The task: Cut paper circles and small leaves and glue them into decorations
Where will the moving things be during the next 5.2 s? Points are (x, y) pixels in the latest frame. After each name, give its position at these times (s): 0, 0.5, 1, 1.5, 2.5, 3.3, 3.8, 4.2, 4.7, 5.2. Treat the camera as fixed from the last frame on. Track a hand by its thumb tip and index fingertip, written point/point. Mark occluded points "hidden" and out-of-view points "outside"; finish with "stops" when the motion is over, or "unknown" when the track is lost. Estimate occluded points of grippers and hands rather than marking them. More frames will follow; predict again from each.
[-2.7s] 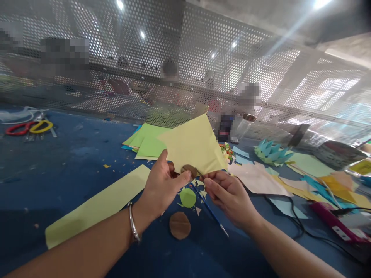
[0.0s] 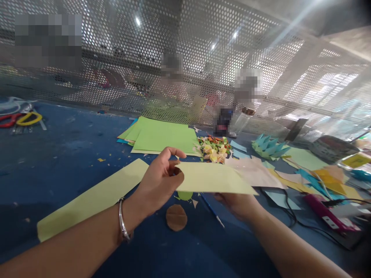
pale yellow paper sheet: (213, 178) (207, 183) (208, 150) (212, 149) (218, 158) (214, 160) (215, 159) (213, 161) (204, 170) (203, 174)
small brown cardboard circle template: (177, 171) (181, 169) (184, 168) (187, 168) (191, 172) (191, 171) (192, 171) (193, 172) (192, 173) (191, 174)
left hand: (183, 180)/(184, 158) (180, 178)/(181, 155) (192, 167)/(186, 164) (193, 167)/(189, 164) (197, 171)/(192, 172) (196, 172)/(192, 170) (197, 172)/(195, 172) (198, 173)/(197, 173) (199, 176)/(197, 175) (199, 175)/(199, 176)

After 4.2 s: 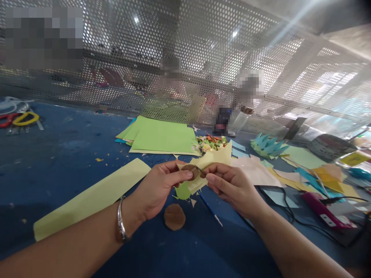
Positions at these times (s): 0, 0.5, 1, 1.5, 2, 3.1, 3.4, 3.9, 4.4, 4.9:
pale yellow paper sheet: (210, 161) (201, 170) (199, 173) (194, 179) (191, 188) stops
left hand: (195, 172)/(194, 172) (197, 175)/(195, 174) (196, 175)/(197, 175) (196, 177)/(196, 179) (196, 178)/(188, 180) (197, 170)/(195, 175) (198, 171)/(196, 175) (201, 174)/(200, 177) stops
right hand: (207, 174)/(205, 178) (206, 176)/(204, 180) (206, 177)/(204, 180) (204, 179)/(202, 181) (204, 181)/(204, 175) (203, 177)/(202, 182) (204, 177)/(203, 188) (206, 176)/(207, 191) (206, 178)/(210, 194) (205, 180)/(210, 194)

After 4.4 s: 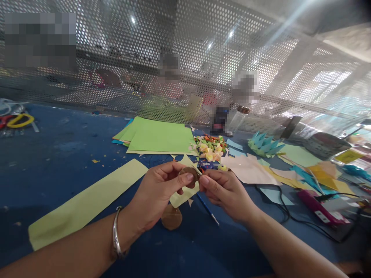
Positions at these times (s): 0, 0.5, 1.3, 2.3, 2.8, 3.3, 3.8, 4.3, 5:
pale yellow paper sheet: (184, 190) (184, 190) (184, 190) (184, 190) (184, 190) (184, 190) (187, 188) (185, 188) (133, 195)
small brown cardboard circle template: (188, 176) (188, 176) (187, 176) (188, 179) (184, 203) (191, 207) (174, 221) stops
small metal snips: (200, 174) (200, 175) (201, 176) (202, 178) (204, 171) (202, 184) (203, 194) (202, 199) (209, 194)
left hand: (195, 174)/(195, 177) (195, 176)/(195, 177) (195, 178)/(190, 184) (194, 182)/(190, 190) (196, 208)/(203, 202) (195, 220)/(193, 206) (177, 181)/(170, 170) (177, 172)/(177, 155) (153, 161)/(156, 153)
right hand: (201, 178)/(206, 194) (200, 179)/(205, 194) (201, 181)/(208, 195) (201, 182)/(210, 196) (203, 177)/(214, 185) (201, 190)/(215, 195) (200, 202)/(215, 203) (199, 205)/(213, 206) (205, 198)/(217, 200)

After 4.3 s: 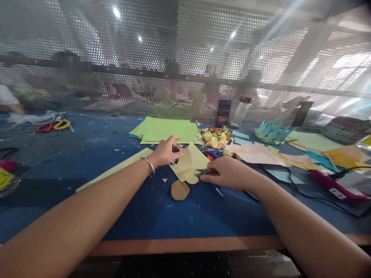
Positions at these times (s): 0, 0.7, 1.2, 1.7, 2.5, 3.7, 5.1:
pale yellow paper sheet: (188, 161) (145, 160) (145, 151) stops
small metal snips: (204, 172) (211, 169) (209, 169) (210, 167) hidden hidden hidden
green paper circle: hidden (187, 169) (188, 168) (183, 154) (194, 158) (195, 159) hidden
left hand: (182, 153)/(182, 140) (161, 143)/(163, 137) (190, 170)/(187, 165) (186, 149)/(186, 152) (199, 154)/(199, 161) (200, 162)/(200, 166) (201, 161)/(205, 159)
right hand: (202, 177)/(215, 179) (207, 172)/(219, 174) (207, 171)/(218, 174) (207, 168)/(219, 174) (202, 161)/(201, 164) (205, 161)/(204, 163) (201, 164)/(203, 165)

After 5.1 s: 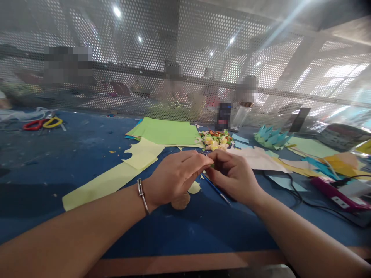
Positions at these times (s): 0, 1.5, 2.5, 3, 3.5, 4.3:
green paper circle: hidden (195, 166) (192, 168) (194, 169) (192, 156) (198, 159)
left hand: (206, 168)/(211, 167) (192, 173)/(202, 160) (184, 173)/(190, 166) (191, 167)/(193, 172) (197, 156)/(192, 154) (206, 164)/(203, 162)
right hand: (206, 171)/(207, 172) (203, 174)/(208, 174) (203, 174)/(202, 173) (202, 172)/(201, 174) (202, 165)/(196, 163) (204, 161)/(204, 163)

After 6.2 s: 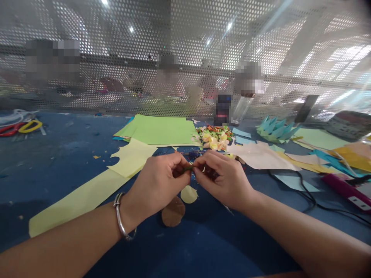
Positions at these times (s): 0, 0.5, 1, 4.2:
green paper circle: (191, 168) (191, 171) (191, 173) (200, 165)
left hand: (190, 174)/(190, 177) (195, 179)/(192, 183) (201, 182)/(195, 187) (192, 151)/(186, 156)
right hand: (199, 169)/(197, 173) (199, 170)/(200, 175) (198, 172)/(200, 176) (207, 164)/(212, 167)

